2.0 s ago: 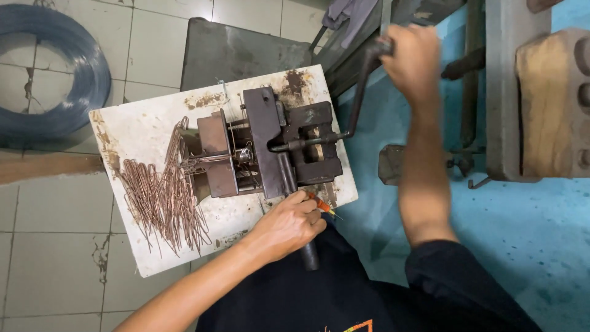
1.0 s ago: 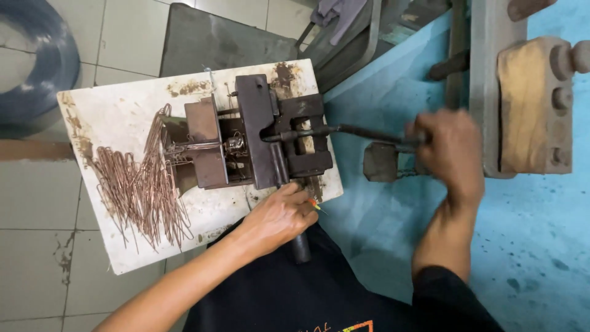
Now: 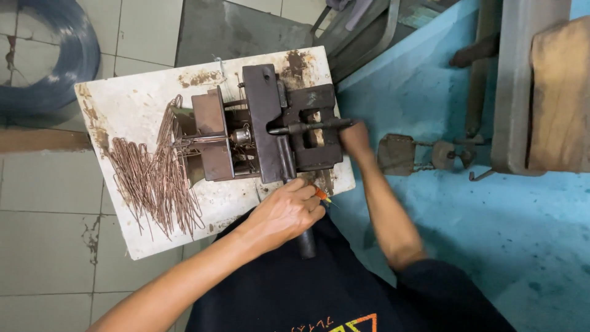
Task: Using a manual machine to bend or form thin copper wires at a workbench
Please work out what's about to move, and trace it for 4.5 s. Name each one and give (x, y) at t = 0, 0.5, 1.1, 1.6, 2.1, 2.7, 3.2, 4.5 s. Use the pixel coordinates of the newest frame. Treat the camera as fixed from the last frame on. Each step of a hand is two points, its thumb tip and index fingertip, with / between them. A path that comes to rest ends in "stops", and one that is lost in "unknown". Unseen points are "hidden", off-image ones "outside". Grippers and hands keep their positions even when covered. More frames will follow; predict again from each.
black metal crank handle: (345, 124) (369, 146) (363, 92) (347, 100) (343, 104) (344, 122) (338, 128) (339, 125)
hinged metal clamp lever: (284, 148) (284, 149) (284, 150) (283, 152) (282, 152) (284, 150) (291, 132) outside
left hand: (319, 209)/(308, 217) (320, 208)/(309, 215) (313, 201)/(307, 216) (314, 205)/(306, 218) (315, 203)/(305, 219) (324, 210)/(311, 218) (366, 188)/(333, 191) (322, 121)/(317, 92)
right hand: (343, 136)/(344, 137) (412, 192)/(411, 183) (402, 31)/(405, 24) (348, 47)/(356, 39) (342, 71)/(342, 64) (343, 135)/(337, 120) (358, 117)/(342, 122) (354, 111)/(339, 121)

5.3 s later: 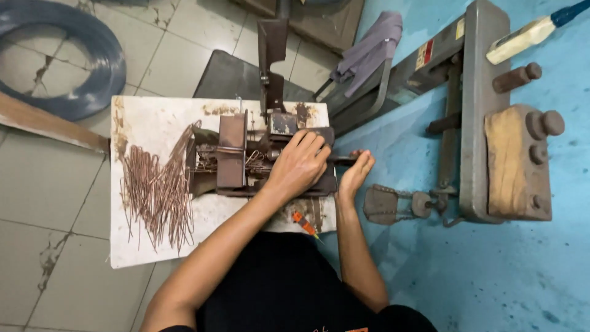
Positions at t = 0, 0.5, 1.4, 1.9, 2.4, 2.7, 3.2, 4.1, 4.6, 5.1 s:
U-shaped copper wire: (225, 150) (225, 150) (194, 153) (181, 154) hidden hidden hidden hidden hidden hidden
left hand: (321, 156)/(322, 149) (252, 175)/(259, 165) (180, 175)/(176, 169) (172, 169)/(167, 159) (178, 146)/(179, 140) (196, 157)/(195, 146) (176, 163)/(174, 159) (165, 157)/(150, 153) (142, 175)/(128, 169) (147, 149)/(140, 150)
right hand: (368, 149)/(365, 149) (258, 148)/(264, 116) (223, 150)/(222, 138) stops

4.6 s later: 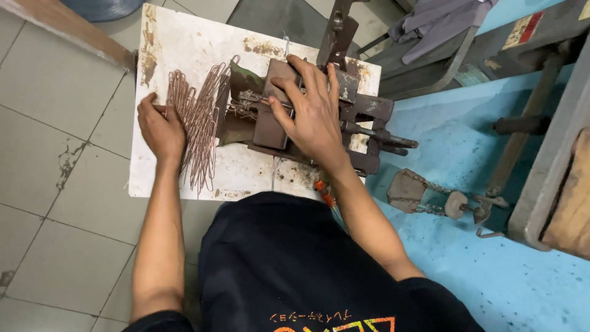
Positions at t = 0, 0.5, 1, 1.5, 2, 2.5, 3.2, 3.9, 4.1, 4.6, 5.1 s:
U-shaped copper wire: hidden hidden (176, 30) (247, 58) (300, 112) (294, 111) (278, 105) (291, 113) hidden hidden hidden
left hand: (170, 104)/(155, 94) (176, 75)/(169, 74) (160, 11)/outside (212, 41)/(203, 28) (280, 106)/(278, 98) (266, 111)/(275, 102) (268, 129)/(283, 112) (295, 147)/(296, 116) (303, 130)/(295, 115) (293, 131)/(305, 110) (283, 134)/(302, 111)
right hand: (271, 95)/(273, 84) (270, 100)/(274, 86) (272, 96)/(276, 85) (300, 109)/(322, 65) (331, 124)/(323, 116) (324, 133)/(321, 118) (297, 117)/(303, 108) (319, 149)/(331, 145) (310, 166)/(318, 160) (318, 180)/(320, 171) (412, 145)/(413, 136)

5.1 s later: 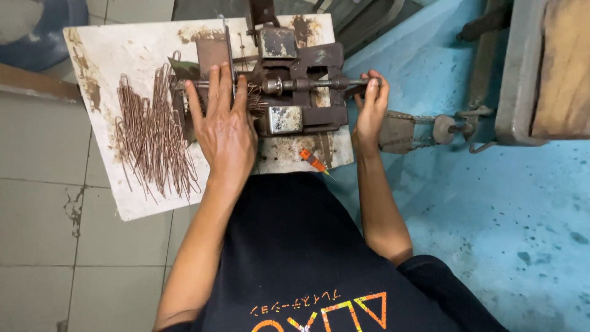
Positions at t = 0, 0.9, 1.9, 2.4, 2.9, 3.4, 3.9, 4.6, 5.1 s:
black metal crank handle: (361, 84) (365, 99) (376, 96) (386, 84) (386, 83) (376, 51) (346, 86) (382, 73) (348, 91)
hinged metal clamp lever: (263, 11) (263, 11) (263, 11) outside (348, 62) (294, 103) (294, 95) (298, 97) (294, 91)
left hand: (232, 112)/(243, 82) (221, 111)/(227, 65) (300, 62)/outside outside (369, 72)/(351, 72) (333, 171)/(319, 167) (331, 170)/(316, 166) (332, 162)/(314, 170) (329, 168)/(314, 171)
right hand: (375, 83)/(375, 73) (362, 136)/(366, 123) (409, 121)/(426, 112) (425, 75)/(442, 86) (426, 68)/(441, 68) outside (336, 69)/(335, 72) (422, 26)/(434, 38) (339, 92)/(338, 93)

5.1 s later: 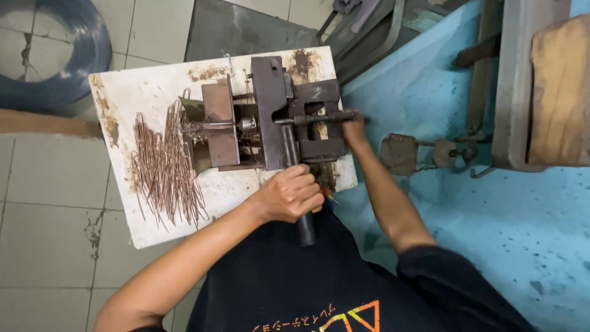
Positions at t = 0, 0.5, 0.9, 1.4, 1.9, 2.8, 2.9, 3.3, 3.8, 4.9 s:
black metal crank handle: (350, 115) (370, 139) (367, 86) (352, 129) (376, 122) (355, 138) (362, 144) (376, 107) (356, 122) (356, 90)
left hand: (325, 202)/(313, 203) (325, 201)/(313, 202) (327, 197)/(310, 204) (326, 196)/(312, 201) (326, 200)/(312, 202) (323, 190)/(307, 203) (323, 189)/(307, 203) (322, 189)/(308, 204) (324, 199)/(311, 204) (326, 192)/(310, 205)
right hand: (341, 117)/(341, 118) (397, 182)/(402, 177) (399, 31)/(396, 25) (346, 162)/(349, 159) (422, 111)/(429, 130) (352, 180)/(358, 179) (370, 199)/(370, 188) (422, 73)/(433, 86) (345, 100)/(344, 105) (368, 40)/(363, 39)

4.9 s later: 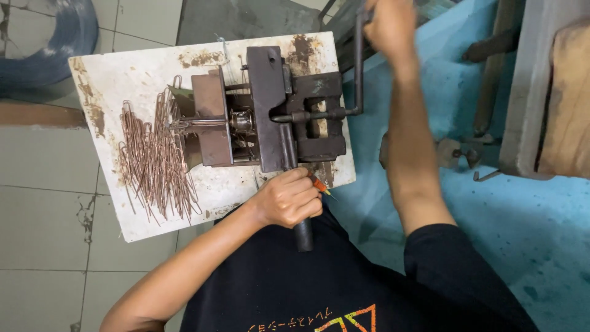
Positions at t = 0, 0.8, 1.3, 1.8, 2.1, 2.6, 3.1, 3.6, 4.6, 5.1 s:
black metal crank handle: (359, 78) (357, 124) (350, 111) (344, 111) (345, 113) (343, 113) (345, 114) (364, 115) (369, 113) (350, 113)
hinged metal clamp lever: (285, 136) (287, 129) (292, 132) (337, 75) outside outside outside stops
left hand: (324, 194)/(307, 205) (326, 203)/(312, 202) (316, 187)/(290, 210) (325, 81)/(299, 114) (320, 40)/(315, 47) (298, 25)/(296, 14) (316, 111)/(307, 103) (312, 116)/(307, 106) (236, 144)/(229, 113) (227, 167)/(204, 141)
right hand: (375, 23)/(370, 23) (349, 171)/(355, 165) (353, 128)/(350, 106) (356, 100)/(351, 96) (357, 101)/(355, 98) (355, 103)/(354, 100) (358, 103)/(344, 116) (381, 99)/(365, 121) (368, 112)/(379, 109) (350, 117)/(354, 106)

